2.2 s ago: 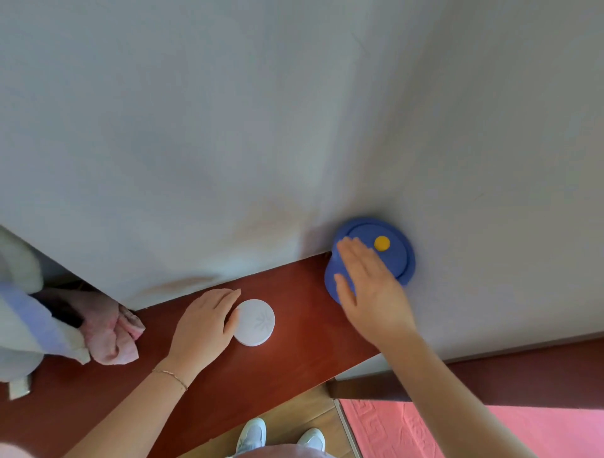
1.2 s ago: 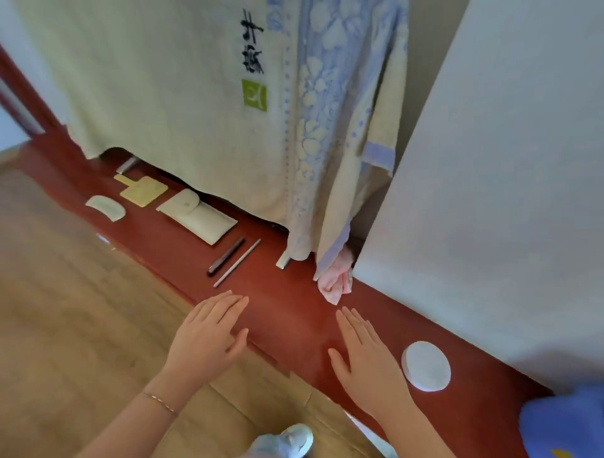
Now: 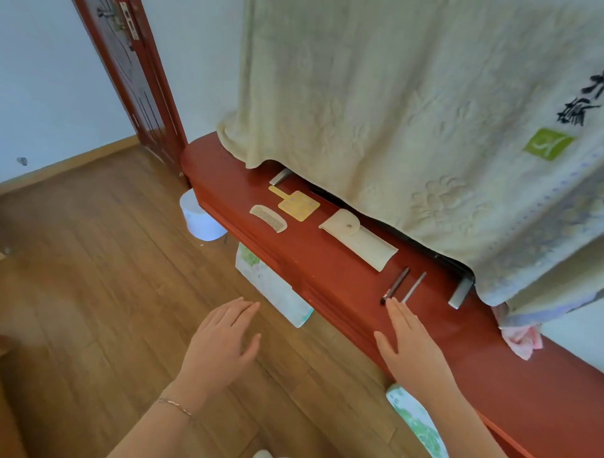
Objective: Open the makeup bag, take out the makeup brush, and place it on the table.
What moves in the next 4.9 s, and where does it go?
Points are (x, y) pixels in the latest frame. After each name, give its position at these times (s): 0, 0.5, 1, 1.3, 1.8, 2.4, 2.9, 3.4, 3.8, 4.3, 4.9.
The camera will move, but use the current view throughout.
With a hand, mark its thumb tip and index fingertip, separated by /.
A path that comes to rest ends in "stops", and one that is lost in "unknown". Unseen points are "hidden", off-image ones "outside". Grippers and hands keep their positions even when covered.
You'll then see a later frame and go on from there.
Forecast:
cream makeup brush pouch: (359, 239) (359, 239) (359, 239) (365, 239) (344, 239) (330, 239) (319, 245) (316, 238) (307, 239) (290, 236) (288, 236)
larger makeup brush in clear sleeve: hidden hidden hidden hidden hidden hidden hidden hidden hidden (353, 204) (333, 252)
left hand: (259, 331)/(256, 313) (291, 276)/(292, 265) (341, 229)/(343, 215) (352, 246)/(352, 223) (344, 216)/(347, 224) (336, 203)/(343, 212) (319, 179)/(327, 186) (327, 203)/(334, 216) (320, 199)/(327, 213) (300, 198)/(304, 211) (291, 197)/(295, 208)
right hand: (374, 327)/(387, 292) (365, 280)/(378, 256) (358, 245)/(371, 228) (357, 245)/(369, 229) (349, 230)/(369, 225) (332, 218)/(330, 222) (321, 230)/(320, 231) (341, 214)/(354, 203) (338, 207)/(335, 201) (398, 204)/(395, 200) (359, 266)/(362, 272)

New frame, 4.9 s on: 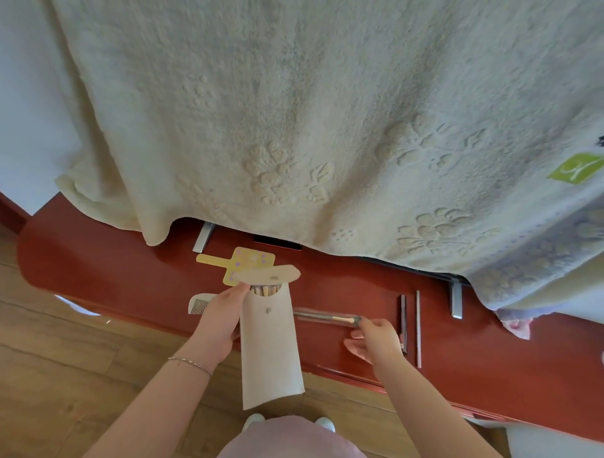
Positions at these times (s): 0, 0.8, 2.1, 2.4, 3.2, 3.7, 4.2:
cream makeup brush pouch: (270, 338) (305, 346) (266, 325) (276, 328) (324, 343) (323, 337) (324, 334)
left hand: (250, 282)/(259, 293) (298, 285)/(307, 297) (241, 266)/(249, 271) (252, 267)/(259, 270) (307, 284)/(318, 294) (304, 274)/(317, 287) (321, 299)/(318, 285)
right hand: (360, 323)/(361, 323) (312, 301)/(316, 289) (361, 337)/(362, 340) (360, 331)/(365, 336) (321, 315)/(318, 293) (325, 308)/(323, 290) (325, 297)/(335, 276)

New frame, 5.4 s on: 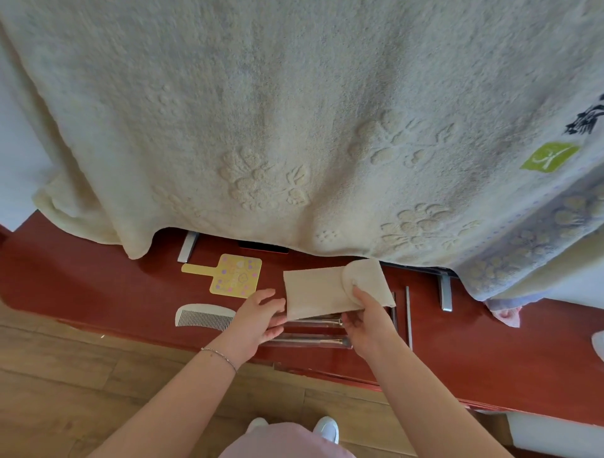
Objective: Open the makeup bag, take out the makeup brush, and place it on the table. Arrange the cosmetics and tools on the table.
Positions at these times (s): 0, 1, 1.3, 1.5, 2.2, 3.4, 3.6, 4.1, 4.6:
cream makeup brush pouch: (337, 289) (323, 278) stops
slim makeup brush in clear sleeve: (305, 341) (305, 341) (305, 341) (282, 328) (347, 340) stops
dark makeup pen: (394, 314) (394, 314) (394, 319) (393, 309) (387, 326) (383, 326) stops
left hand: (284, 302)/(279, 293) (328, 299)/(336, 290) (320, 370)/(340, 346) (313, 367)/(336, 346) (380, 287)/(387, 289) (389, 274)/(383, 271) (387, 279)/(380, 275) (384, 284)/(377, 274) (421, 277)/(423, 283)
right hand: (348, 289)/(351, 289) (402, 310)/(397, 312) (397, 311)/(399, 318) (391, 306)/(401, 311) (379, 314)/(380, 320) (378, 317)/(386, 322) (379, 315)/(388, 316) (411, 313)/(418, 318) (414, 322)/(416, 332)

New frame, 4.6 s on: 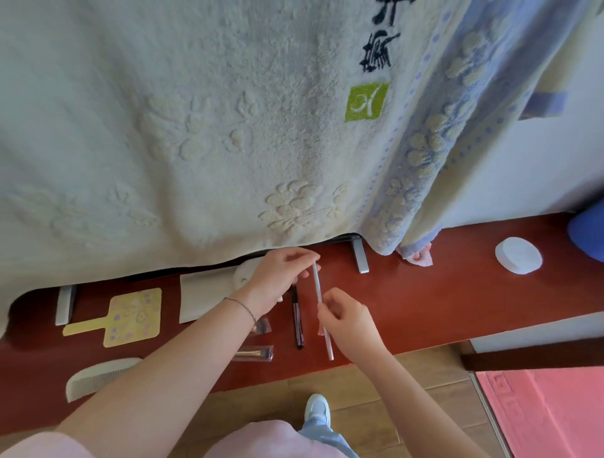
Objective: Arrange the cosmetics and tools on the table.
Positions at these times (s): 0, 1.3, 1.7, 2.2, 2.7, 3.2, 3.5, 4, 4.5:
small silver pencil cap: (314, 266) (307, 278) stops
round white powder compact: (518, 255) (518, 255) (518, 255) (518, 255) (518, 255) (518, 255) (518, 255) (515, 258) (526, 276)
left hand: (316, 256)/(320, 260) (310, 264)/(307, 266) (321, 260)/(322, 266) (407, 345)/(409, 335) (501, 334)/(494, 320) (485, 278)/(487, 259) (502, 257)/(487, 246) (509, 286)/(486, 275) (488, 282)/(493, 282)
right hand: (321, 303)/(323, 314) (323, 300)/(334, 304) (381, 309)/(379, 313) outside outside (583, 319)/(593, 295) (559, 280)/(558, 258) (523, 270)/(510, 231) (538, 290)/(509, 246)

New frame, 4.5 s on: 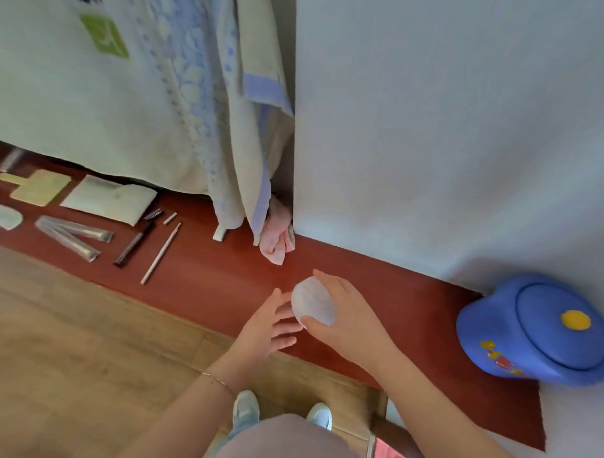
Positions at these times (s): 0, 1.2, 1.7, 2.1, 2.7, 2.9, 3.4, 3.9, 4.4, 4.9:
round white powder compact: (313, 302) (211, 287) (198, 267) (202, 270) (200, 266) (200, 266) (200, 266) (200, 266) (200, 266) (175, 257)
left hand: (281, 291)/(297, 298) (180, 297)/(194, 290) (170, 286)/(188, 264) (176, 287)/(196, 271) (115, 318)/(122, 299) (95, 329)/(103, 307) (115, 303)/(121, 279) (113, 277)/(130, 255) (139, 288)/(162, 264) (177, 264)/(200, 246)
right hand: (299, 314)/(311, 265) (222, 248)/(231, 273) (219, 229)/(220, 250) (221, 231)/(223, 251) (150, 315)/(165, 291) (147, 327)/(165, 302) (155, 297)/(171, 277) (148, 263)/(173, 240) (174, 279)/(222, 269) (182, 272)/(223, 276)

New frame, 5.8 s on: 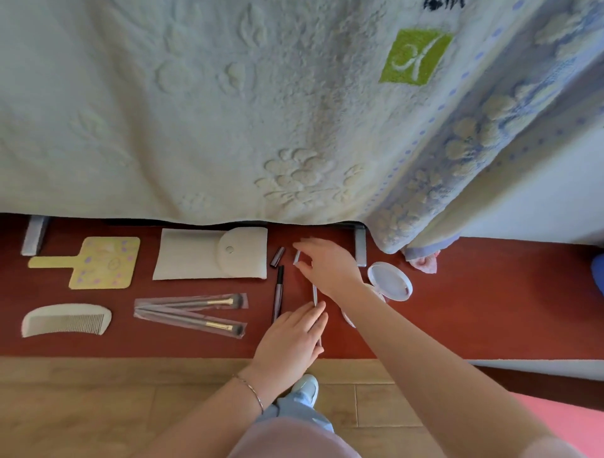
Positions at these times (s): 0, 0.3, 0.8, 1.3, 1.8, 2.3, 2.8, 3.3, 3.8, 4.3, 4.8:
dark makeup pen: (278, 294) (278, 294) (278, 294) (278, 294) (278, 294) (278, 294) (279, 289) (296, 298) (298, 300) (299, 301) (298, 315)
thin silver makeup pencil: (315, 297) (317, 300) (314, 295) (318, 294) (318, 293) (320, 293) (318, 318) stops
small dark pen cap: (277, 257) (277, 257) (277, 257) (277, 257) (277, 257) (277, 257) (275, 260) (286, 259) (297, 258) (297, 253) (293, 251)
small silver pencil cap: (296, 257) (299, 257) (319, 247) (318, 247) (317, 244) (316, 247) hidden hidden hidden hidden (311, 243)
left hand: (320, 363)/(324, 326) (324, 361)/(326, 326) (321, 360)/(326, 327) (324, 355)/(326, 320) (324, 354)/(328, 320) (327, 355)/(329, 319) (280, 352)/(283, 320) (284, 372)/(301, 335) (287, 368)/(303, 335) (301, 368)/(305, 330) (222, 339)/(227, 316)
right hand: (299, 257)/(293, 238) (298, 256)/(291, 244) (318, 250)/(312, 239) (316, 248)/(305, 238) (320, 245)/(309, 230) (318, 246)/(309, 230) (278, 253)/(271, 240) (292, 247)/(284, 240) (298, 255)/(286, 248) (304, 244)/(292, 235) (294, 277)/(283, 270)

